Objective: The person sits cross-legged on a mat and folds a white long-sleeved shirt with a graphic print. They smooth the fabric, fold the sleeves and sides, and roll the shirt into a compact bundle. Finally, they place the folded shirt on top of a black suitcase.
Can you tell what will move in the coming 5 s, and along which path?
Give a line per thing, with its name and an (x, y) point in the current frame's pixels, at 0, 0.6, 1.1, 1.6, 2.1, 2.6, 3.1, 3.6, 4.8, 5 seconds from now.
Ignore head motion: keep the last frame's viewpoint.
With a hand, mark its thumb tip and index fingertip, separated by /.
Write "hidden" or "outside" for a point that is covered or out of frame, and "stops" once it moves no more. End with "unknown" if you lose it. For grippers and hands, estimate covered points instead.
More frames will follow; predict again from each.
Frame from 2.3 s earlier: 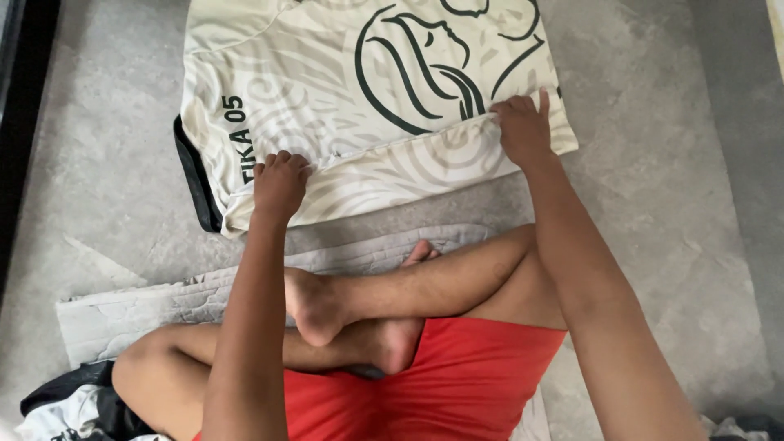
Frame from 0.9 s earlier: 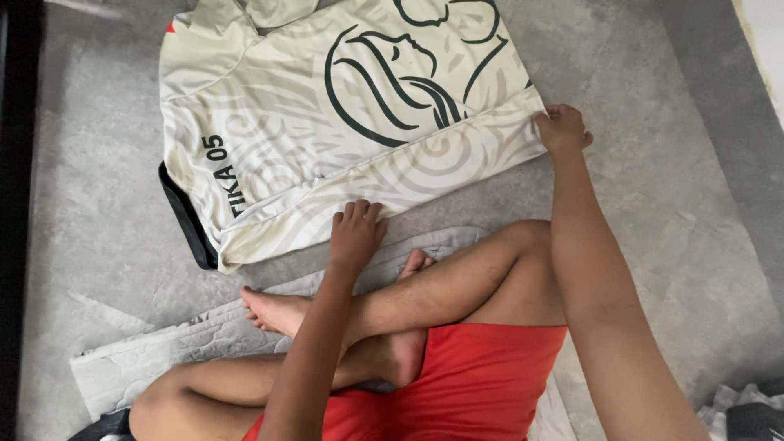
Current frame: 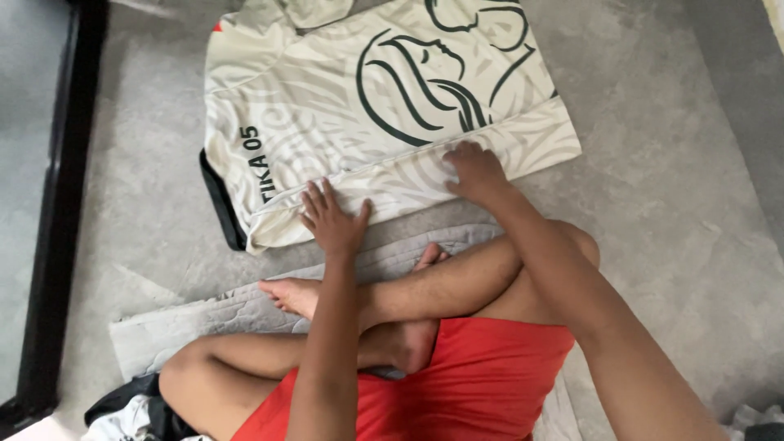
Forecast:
white long-sleeved printed shirt: (380, 113) (380, 112) (373, 122) (368, 136) (358, 130) (343, 128) (327, 118) (339, 116) (372, 131) (362, 140)
left hand: (369, 206)/(323, 180) (352, 230)/(345, 213) (348, 228)/(343, 215) (347, 227)/(340, 222) (292, 111)/(270, 90) (301, 110)/(274, 86) (299, 110)/(273, 87) (298, 109)/(276, 92) (292, 127)/(286, 113) (285, 150)/(278, 144)
right hand: (449, 184)/(446, 160) (445, 201)/(435, 186) (448, 193)/(441, 188) (431, 215)/(442, 208) (348, 120)/(342, 106) (262, 20)/(266, 17) outside outside (385, 235)/(406, 218) (353, 234)/(390, 219)

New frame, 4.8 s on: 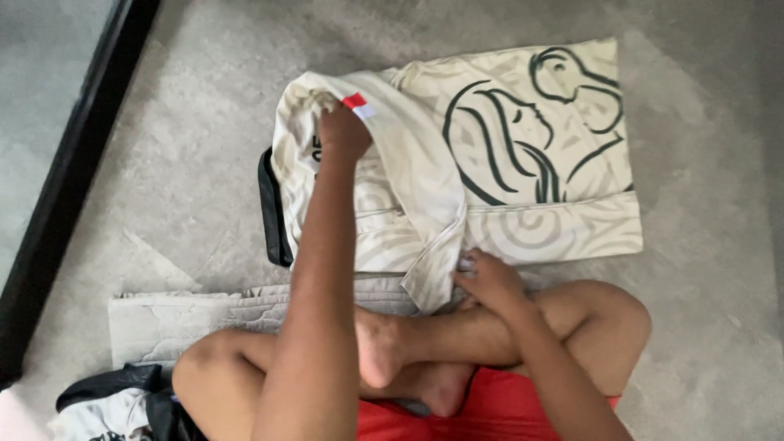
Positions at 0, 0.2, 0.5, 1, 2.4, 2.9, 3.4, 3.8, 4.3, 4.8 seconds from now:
white long-sleeved printed shirt: (451, 162) (449, 173) (454, 175) (453, 175) (452, 174) (459, 180) (463, 180) (461, 184) (462, 181) (457, 162)
left hand: (361, 130)/(356, 112) (360, 157)/(351, 147) (418, 259)/(418, 257) (444, 279)/(441, 277) (408, 252)/(359, 233) (437, 274)/(436, 258) (438, 275)/(432, 268) (429, 273)/(428, 261) (421, 251)/(420, 241) (413, 195)/(407, 180)
right hand: (448, 272)/(465, 257) (426, 268)/(456, 257) (436, 270)/(451, 266) (429, 262)/(447, 261) (443, 279)/(432, 256) (450, 262)/(449, 235) (453, 273)/(444, 262) (454, 283)/(454, 269) (503, 266)/(499, 254) (583, 194)/(586, 185)

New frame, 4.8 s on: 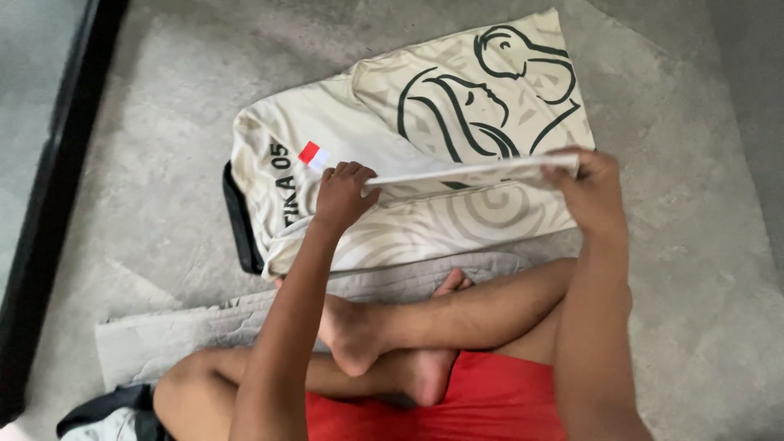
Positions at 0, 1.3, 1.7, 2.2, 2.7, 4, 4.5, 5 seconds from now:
white long-sleeved printed shirt: (414, 153) (417, 140) (420, 146) (430, 169) (433, 192) (365, 205) (364, 210) (375, 211)
left hand: (380, 193)/(373, 178) (392, 84)/(387, 49) (348, 76)/(337, 65) (345, 132)/(341, 117) (407, 227)/(392, 195) (404, 179)/(409, 171) (416, 191)/(413, 179) (403, 230)/(400, 216)
right hand: (541, 169)/(542, 158) (496, 31)/(512, 6) (554, 34)/(527, 12) (586, 61)/(581, 64) (507, 188)/(510, 161) (538, 158)/(541, 139) (540, 169)/(539, 159) (549, 207)/(553, 188)

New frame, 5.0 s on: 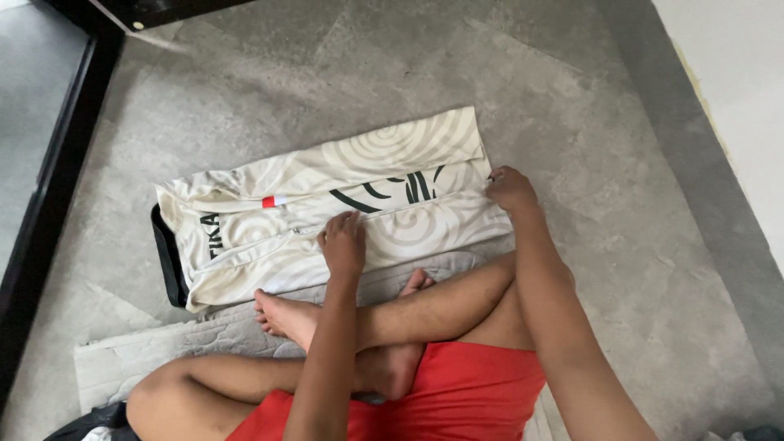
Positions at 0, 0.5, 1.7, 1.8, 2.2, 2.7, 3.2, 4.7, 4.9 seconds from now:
white long-sleeved printed shirt: (333, 211) (330, 211) (329, 214) (329, 217) (336, 207) (339, 206) (346, 196) (296, 214) (298, 216)
left hand: (361, 226)/(358, 214) (352, 220)/(352, 217) (388, 215)/(380, 184) (390, 210)/(380, 182) (392, 206)/(381, 180) (462, 160)/(463, 153) (479, 154)/(473, 151) (396, 251)/(384, 268) (391, 253)/(385, 262)
right hand: (489, 192)/(493, 177) (491, 185)/(488, 178) (454, 176)/(452, 161) (466, 164)/(466, 161) (481, 168)/(494, 165) (478, 195)/(488, 185) (463, 183)/(473, 187) (363, 141)/(352, 133) (360, 141)/(359, 136)

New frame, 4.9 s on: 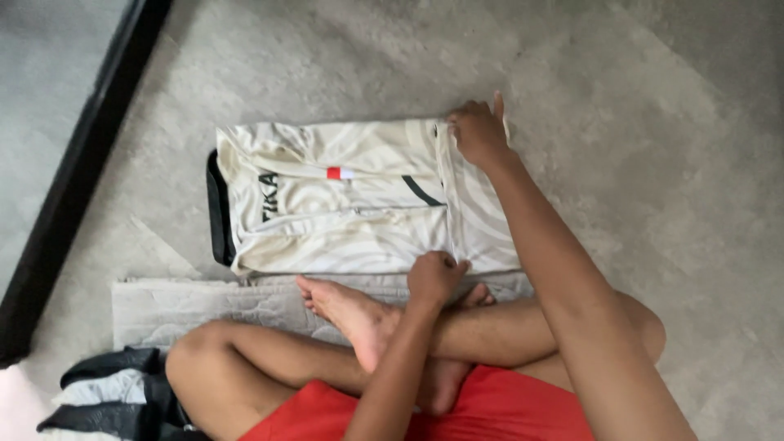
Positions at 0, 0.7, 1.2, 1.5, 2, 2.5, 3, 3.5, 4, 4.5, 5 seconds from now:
white long-sleeved printed shirt: (368, 198) (367, 197) (366, 203) (366, 202) (367, 203) (393, 214) (397, 214) (404, 213) stops
left hand: (465, 264)/(454, 270) (485, 274)/(486, 259) (503, 280)/(492, 254) (514, 271)/(500, 249) (515, 266)/(508, 257) (542, 285)/(530, 277) (541, 292)/(528, 283) (542, 295)/(530, 284) (547, 295)/(533, 285) (551, 291)/(533, 283) (556, 292)/(538, 284)
right hand: (453, 128)/(452, 121) (499, 204)/(522, 181) (496, 230)/(509, 220) (501, 213)/(510, 210) (504, 201)/(506, 197) (530, 186)/(530, 190) (538, 177)/(541, 177) (541, 179)/(546, 177) (548, 179)/(550, 178) (549, 180)/(554, 175) (554, 176)/(557, 172)

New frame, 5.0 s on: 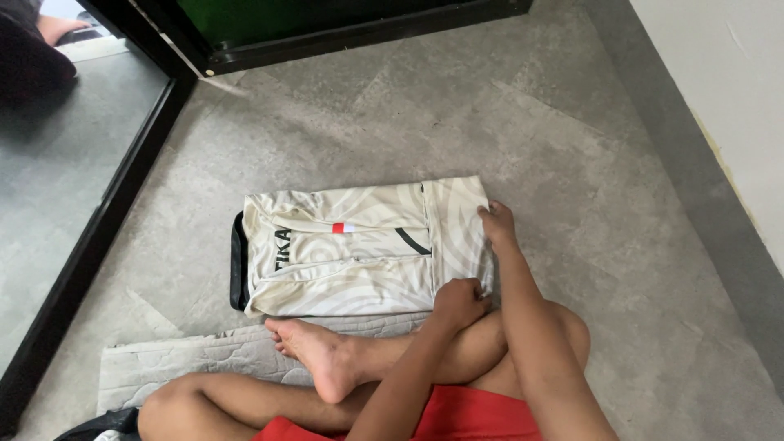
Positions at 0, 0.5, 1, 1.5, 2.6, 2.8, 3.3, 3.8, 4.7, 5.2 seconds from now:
white long-sleeved printed shirt: (363, 249) (383, 245) (358, 241) (335, 240) (374, 216) (376, 220) (377, 231) (377, 240) (377, 251) (373, 244)
left hand: (492, 300)/(480, 297) (506, 297)/(497, 294) (410, 284)/(410, 283) (348, 299)/(322, 313) (325, 273)/(325, 277) (328, 275)/(325, 274) (317, 284)/(312, 280) (323, 285)/(311, 278) (311, 272)/(300, 262) (314, 220)/(304, 220)
right hand: (477, 206)/(482, 204) (502, 206)/(509, 205) (435, 166)/(445, 161) (366, 195)/(366, 176) (417, 251)/(431, 251) (425, 255)/(438, 253) (434, 263)/(446, 258) (432, 266)/(450, 261) (434, 222)/(448, 218) (420, 198)/(429, 194)

